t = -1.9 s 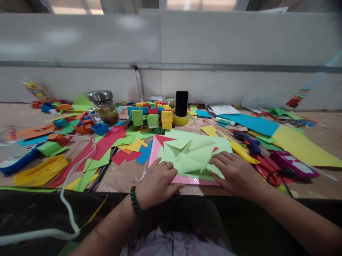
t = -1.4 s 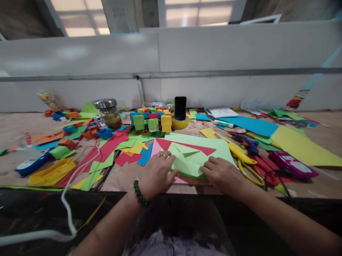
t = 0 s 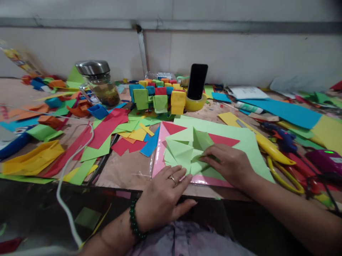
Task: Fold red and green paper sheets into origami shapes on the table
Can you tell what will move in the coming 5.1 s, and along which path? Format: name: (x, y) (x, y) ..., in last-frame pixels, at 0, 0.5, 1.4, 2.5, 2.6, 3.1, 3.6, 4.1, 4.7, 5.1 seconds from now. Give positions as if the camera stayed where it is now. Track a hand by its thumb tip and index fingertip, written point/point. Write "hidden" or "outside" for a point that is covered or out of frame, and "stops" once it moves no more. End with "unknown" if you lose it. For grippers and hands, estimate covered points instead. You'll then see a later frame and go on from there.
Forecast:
light green folded origami paper: (188, 152) (188, 152) (188, 149) (192, 151) (194, 150) (193, 148) (195, 147) (195, 145) (195, 150) (196, 152)
left hand: (196, 200)/(193, 176) (194, 198)/(193, 175) (200, 200)/(195, 178) (196, 195)/(191, 185) (195, 192)/(189, 185) (196, 175)/(190, 171) (198, 171)/(197, 170) (212, 169)/(209, 153) (196, 164)/(188, 146) (195, 154)/(186, 158)
right hand: (202, 155)/(205, 158) (200, 154)/(206, 156) (202, 153)/(204, 148) (238, 161)/(230, 159) (239, 154)/(232, 147) (224, 162)/(212, 157) (233, 164)/(218, 161) (243, 161)/(227, 154) (226, 166)/(213, 161) (222, 168)/(211, 158)

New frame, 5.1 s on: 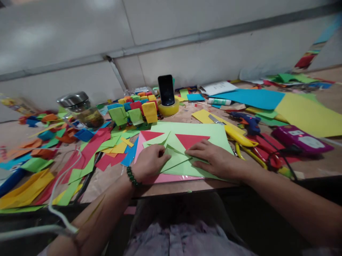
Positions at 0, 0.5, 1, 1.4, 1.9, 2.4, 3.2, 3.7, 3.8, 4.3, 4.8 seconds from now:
light green folded origami paper: (170, 152) (171, 150) (172, 149) (167, 145) (169, 148) (172, 148) (164, 151) (164, 154) (163, 153) (162, 154) (160, 152)
left hand: (170, 155)/(161, 160) (169, 155)/(167, 151) (168, 159)/(179, 152) (170, 159)/(177, 155) (170, 159)/(178, 153) (168, 159)/(178, 154) (191, 201)/(182, 163) (175, 200)/(167, 172) (170, 200)/(163, 174) (156, 189)/(157, 174) (157, 181)/(160, 165)
right hand: (193, 162)/(184, 155) (194, 163)/(185, 155) (193, 163)/(181, 154) (176, 180)/(173, 167) (181, 181)/(185, 168) (197, 171)/(200, 168) (186, 173)/(190, 170) (188, 172)/(189, 170) (189, 172)/(188, 169) (188, 174)/(188, 170) (171, 179)/(168, 167)

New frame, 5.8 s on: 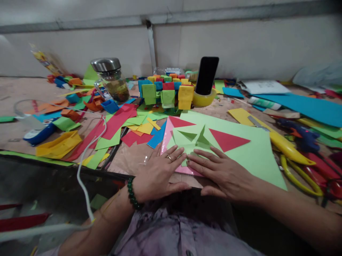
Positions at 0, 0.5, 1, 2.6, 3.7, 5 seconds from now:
light green folded origami paper: (192, 143) (196, 140) (204, 141) hidden hidden (202, 128)
red square paper sheet: (220, 138) (220, 138) (220, 138) (233, 134) (213, 153) (211, 146)
left hand: (191, 187)/(188, 154) (192, 198)/(188, 163) (214, 185)/(211, 147) (224, 144)/(222, 136) (198, 165)/(201, 165) (204, 191)/(199, 158)
right hand: (200, 191)/(188, 163) (207, 186)/(199, 166) (221, 174)/(215, 154) unknown

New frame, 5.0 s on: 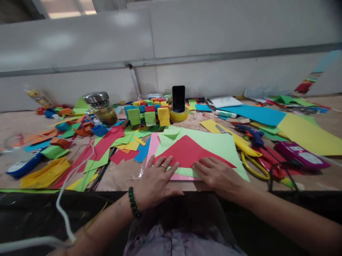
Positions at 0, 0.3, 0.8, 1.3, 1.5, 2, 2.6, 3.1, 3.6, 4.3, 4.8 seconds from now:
red square paper sheet: (187, 153) (186, 155) (186, 154) (185, 141) (190, 134) (193, 169) (195, 157) (195, 153) (200, 161) (193, 157) (192, 164)
left hand: (183, 193)/(179, 165) (162, 189)/(156, 165) (172, 165)/(164, 149) (165, 153)/(160, 131) (158, 149)/(160, 133) (174, 182)/(179, 172) (188, 179)/(178, 167) (192, 171)/(183, 157) (194, 186)/(186, 161) (173, 178)/(182, 175) (158, 185)/(174, 178)
right hand: (202, 175)/(193, 170) (237, 177)/(223, 173) (194, 154)/(199, 144) (213, 134)/(202, 134) (218, 142)/(209, 142) (212, 186)/(207, 187) (204, 167)/(204, 173) (207, 163)/(211, 168) (218, 188)/(207, 180) (220, 180)/(213, 178) (215, 183)/(210, 183)

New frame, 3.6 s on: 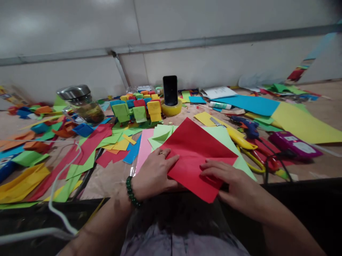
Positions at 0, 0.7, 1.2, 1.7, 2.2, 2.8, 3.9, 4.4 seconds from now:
red square paper sheet: (194, 158) (186, 155) (186, 162) (199, 196) (192, 179) (183, 159) (186, 179) (185, 189)
left hand: (188, 186)/(180, 158) (165, 179)/(176, 175) (150, 187)/(167, 177) (160, 203)/(169, 190) (161, 187)/(171, 188) (158, 167)/(154, 174) (189, 169)/(181, 142) (191, 168)/(176, 181)
right hand: (213, 186)/(202, 178) (216, 178)/(208, 178) (210, 182)/(205, 182) (232, 178)/(218, 171) (229, 176)/(209, 172) (208, 160)/(216, 162) (195, 182)/(194, 177) (187, 175)/(199, 179)

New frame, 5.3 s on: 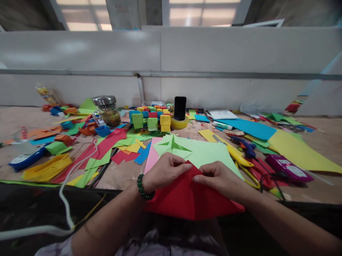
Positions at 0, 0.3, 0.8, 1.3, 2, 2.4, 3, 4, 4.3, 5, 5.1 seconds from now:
red square paper sheet: (191, 193) (190, 189) (189, 163) (184, 160) (184, 162) (183, 165) (183, 166) (186, 174) (191, 175) (207, 167) (207, 167)
left hand: (194, 165)/(181, 176) (191, 158)/(177, 168) (210, 214)/(196, 170) (192, 223)/(183, 180) (189, 214)/(185, 176) (185, 212)/(179, 177) (156, 201)/(155, 177) (149, 192)/(152, 178) (155, 181)/(150, 159) (196, 163)/(195, 139) (202, 167)/(200, 153)
right hand: (192, 177)/(207, 186) (192, 173)/(206, 180) (188, 158)/(200, 162) (194, 174)/(187, 168) (195, 191)/(187, 178) (231, 191)/(218, 177) (233, 190)/(219, 178) (190, 166)/(194, 159) (196, 165)/(205, 168) (205, 161)/(220, 170) (206, 164)/(221, 176)

